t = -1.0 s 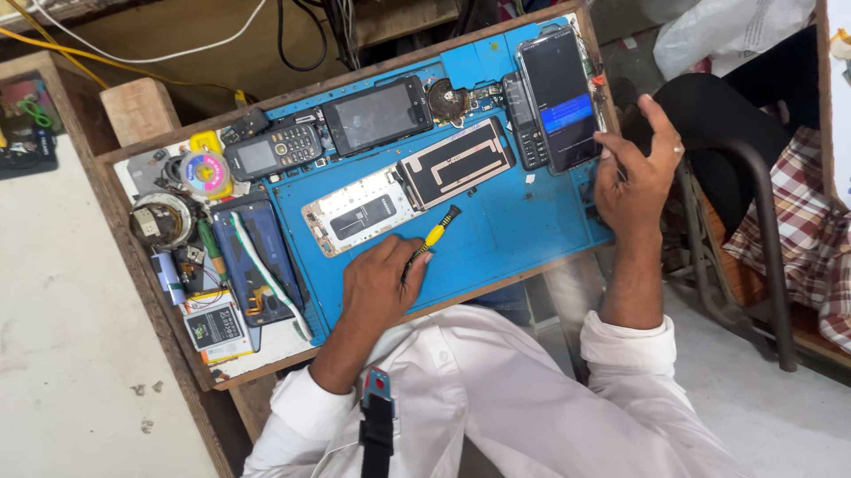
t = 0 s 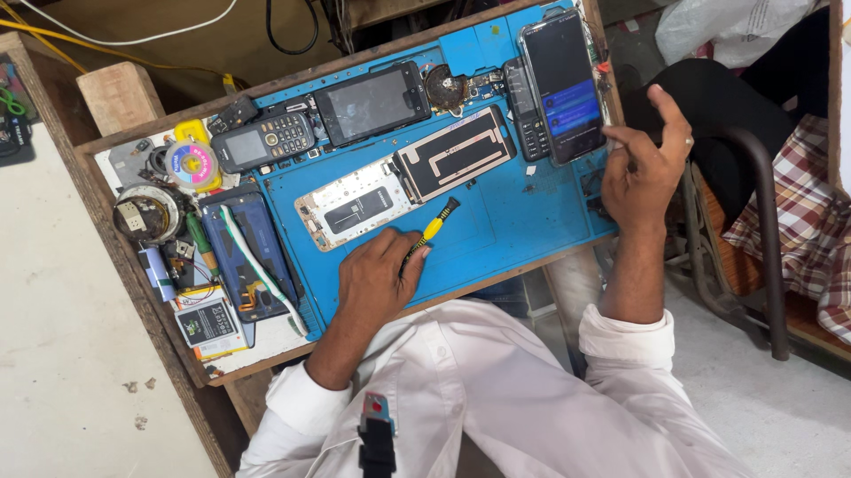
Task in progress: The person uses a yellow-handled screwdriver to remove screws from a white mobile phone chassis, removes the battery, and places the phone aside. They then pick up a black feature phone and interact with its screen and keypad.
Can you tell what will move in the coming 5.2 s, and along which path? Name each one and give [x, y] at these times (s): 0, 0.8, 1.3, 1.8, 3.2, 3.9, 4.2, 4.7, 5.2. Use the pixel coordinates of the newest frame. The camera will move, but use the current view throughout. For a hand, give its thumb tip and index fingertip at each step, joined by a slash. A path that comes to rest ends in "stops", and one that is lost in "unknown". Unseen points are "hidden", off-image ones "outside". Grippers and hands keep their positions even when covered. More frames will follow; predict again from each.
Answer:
right hand: [622, 142]/[608, 129] [613, 141]/[602, 132] [613, 140]/[596, 124] [595, 146]/[580, 138] [572, 164]/[611, 95] [552, 115]/[595, 31] [543, 113]/[588, 38] [635, 125]/[642, 74] [621, 123]/[637, 103]

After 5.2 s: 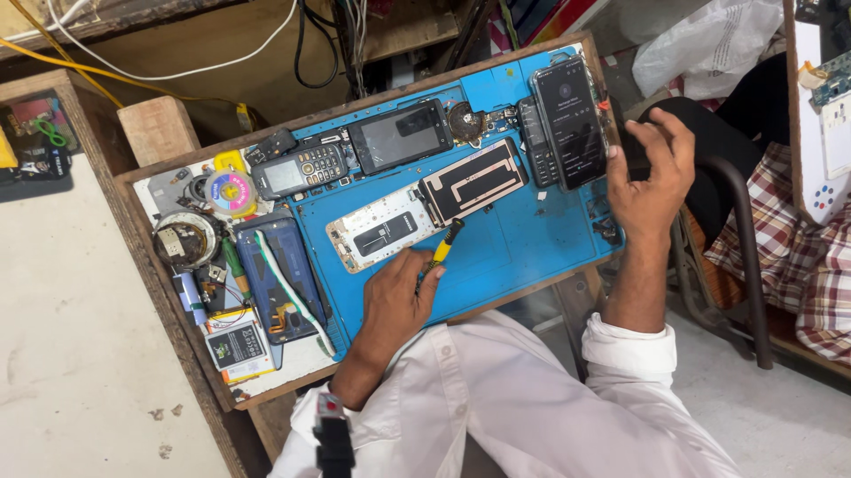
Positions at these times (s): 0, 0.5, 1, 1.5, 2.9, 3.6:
yellow-handled screwdriver: [437, 256] [446, 255] [458, 284] [505, 278] [421, 215] [421, 215]
left hand: [442, 269]/[432, 260] [448, 270]/[439, 254] [451, 296]/[449, 272] [443, 336]/[432, 315] [381, 332]/[362, 311] [358, 289]/[340, 283]
right hand: [615, 148]/[630, 131] [639, 161]/[625, 158] [455, 274]/[456, 263] [504, 276]/[506, 260] [492, 371]/[425, 348] [441, 244]/[444, 219]

